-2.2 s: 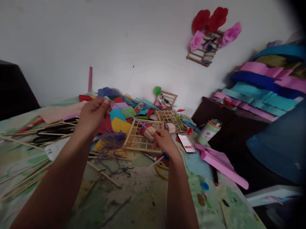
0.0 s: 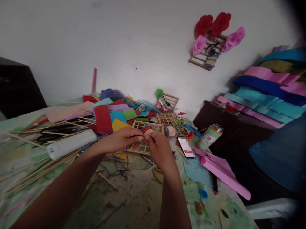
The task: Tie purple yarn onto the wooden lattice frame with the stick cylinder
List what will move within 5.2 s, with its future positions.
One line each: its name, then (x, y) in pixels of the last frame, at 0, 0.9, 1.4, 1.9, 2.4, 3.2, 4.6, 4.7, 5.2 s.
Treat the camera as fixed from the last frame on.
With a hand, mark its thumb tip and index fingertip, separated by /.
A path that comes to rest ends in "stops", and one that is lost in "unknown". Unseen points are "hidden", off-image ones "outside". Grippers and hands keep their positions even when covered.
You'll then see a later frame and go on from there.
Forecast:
purple yarn strand: (143, 136) (144, 132) (146, 137) (137, 124) (96, 114) (108, 133) (111, 139) (116, 144) (140, 139)
blue hot glue gun: (162, 163) (162, 163) (162, 163) (162, 163) (162, 163) (168, 159) (133, 167) (131, 168) (135, 170)
left hand: (145, 138)/(140, 146) (136, 128)/(135, 135) (144, 138)/(146, 140) (130, 118)/(129, 123) (80, 97)/(80, 97) (113, 106)/(111, 113) (130, 120)/(125, 127) (136, 128)/(133, 133) (144, 142)/(142, 143)
right hand: (147, 137)/(144, 144) (153, 134)/(154, 143) (149, 135)/(149, 142) (149, 135)/(150, 144) (135, 156)/(134, 164) (167, 165)/(170, 159) (134, 178)/(138, 167) (135, 174)/(139, 162) (143, 145)/(143, 140)

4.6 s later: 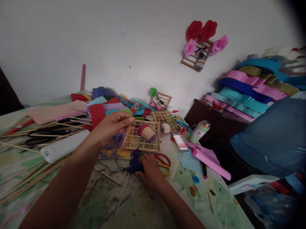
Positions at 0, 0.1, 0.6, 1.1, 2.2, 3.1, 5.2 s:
purple yarn strand: (120, 137) (123, 142) (143, 136) (146, 136) (148, 137) (165, 132) (137, 130)
left hand: (136, 119)/(131, 125) (141, 126)/(138, 130) (147, 139)/(145, 139) (149, 139)/(149, 141) (152, 138)/(146, 146) (148, 133)/(140, 141) (114, 143)/(115, 143)
right hand: (136, 173)/(139, 162) (138, 169)/(141, 157) (146, 141)/(145, 137) (151, 138)/(148, 139) (152, 137)/(150, 138) (188, 125)/(187, 127) (153, 114)/(152, 118)

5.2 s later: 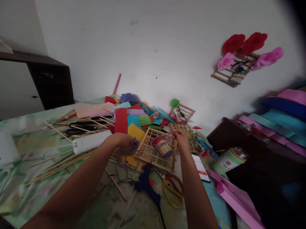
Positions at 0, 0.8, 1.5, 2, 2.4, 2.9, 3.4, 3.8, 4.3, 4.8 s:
purple yarn strand: (153, 141) (168, 152) (166, 145) (171, 155) (171, 154) (178, 152) (197, 162) (198, 162) (198, 169) (167, 157)
left hand: (129, 149)/(129, 150) (167, 156)/(169, 149) (154, 135)/(151, 140) (177, 164)/(177, 156) (176, 162)/(174, 159) (172, 157)/(170, 159) (153, 156)/(154, 157) (142, 157)/(139, 161) (141, 154)/(147, 144) (169, 153)/(166, 158)
right hand: (173, 128)/(171, 132) (170, 152)/(165, 152) (180, 154)/(176, 154) (174, 153)/(169, 153) (175, 152)/(171, 157) (193, 151)/(189, 152) (264, 169)/(266, 172) (227, 152)/(226, 152) (204, 151)/(201, 153) (170, 153)/(167, 155)

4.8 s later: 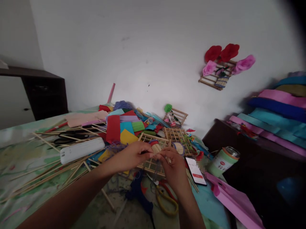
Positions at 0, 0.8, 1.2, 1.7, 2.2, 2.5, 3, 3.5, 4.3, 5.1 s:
purple yarn strand: (155, 159) (163, 159) (176, 154) (162, 158) (158, 161) (160, 169) (159, 162) (168, 161) (179, 162) (180, 161)
left hand: (156, 154)/(154, 160) (166, 165)/(164, 172) (132, 153)/(133, 160) (161, 159)/(166, 156) (159, 151)/(157, 161) (162, 154)/(160, 165) (162, 157)/(166, 156) (165, 164)/(161, 174) (155, 156)/(146, 163) (152, 155)/(145, 160)
right hand: (157, 155)/(155, 157) (171, 148)/(168, 151) (223, 150)/(220, 153) (164, 154)/(161, 156) (161, 152)/(158, 152) (161, 153)/(157, 151) (161, 156)/(159, 153) (179, 150)/(174, 153) (236, 156)/(233, 159) (241, 164)/(246, 169)

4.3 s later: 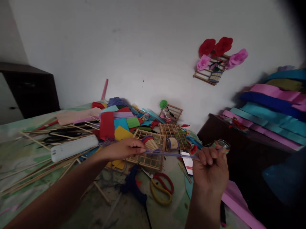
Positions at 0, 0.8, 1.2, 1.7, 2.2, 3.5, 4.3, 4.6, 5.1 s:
purple yarn strand: (170, 155) (171, 154) (169, 149) (168, 147) (166, 143) (144, 159) (146, 149) (143, 162) (145, 163)
left hand: (147, 150)/(139, 158) (144, 149)/(137, 155) (140, 145)/(136, 150) (134, 140)/(133, 148) (131, 135)/(131, 139) (147, 150)/(145, 154) (146, 146)/(146, 150) (147, 149)/(145, 154) (149, 148)/(148, 149)
right hand: (222, 147)/(219, 150) (227, 155)/(231, 158) (220, 146)/(219, 150) (217, 144)/(215, 144) (219, 144)/(217, 146) (147, 148)/(142, 146) (148, 149)/(145, 152) (148, 151)/(145, 150) (149, 151)/(148, 152)

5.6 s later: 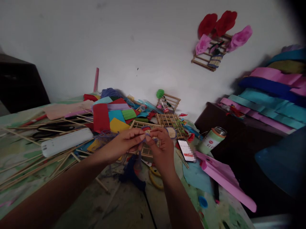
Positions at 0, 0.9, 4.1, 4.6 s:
purple yarn strand: (142, 146) (129, 148) (123, 143) (130, 143)
red and yellow scissors: (155, 175) (152, 169) (146, 164) (166, 145)
left hand: (147, 136)/(145, 142) (140, 127)/(134, 136) (133, 125)/(129, 134) (137, 124)/(132, 135)
right hand: (149, 136)/(148, 138) (157, 177)/(155, 168) (145, 148)/(137, 149) (154, 143)/(164, 134)

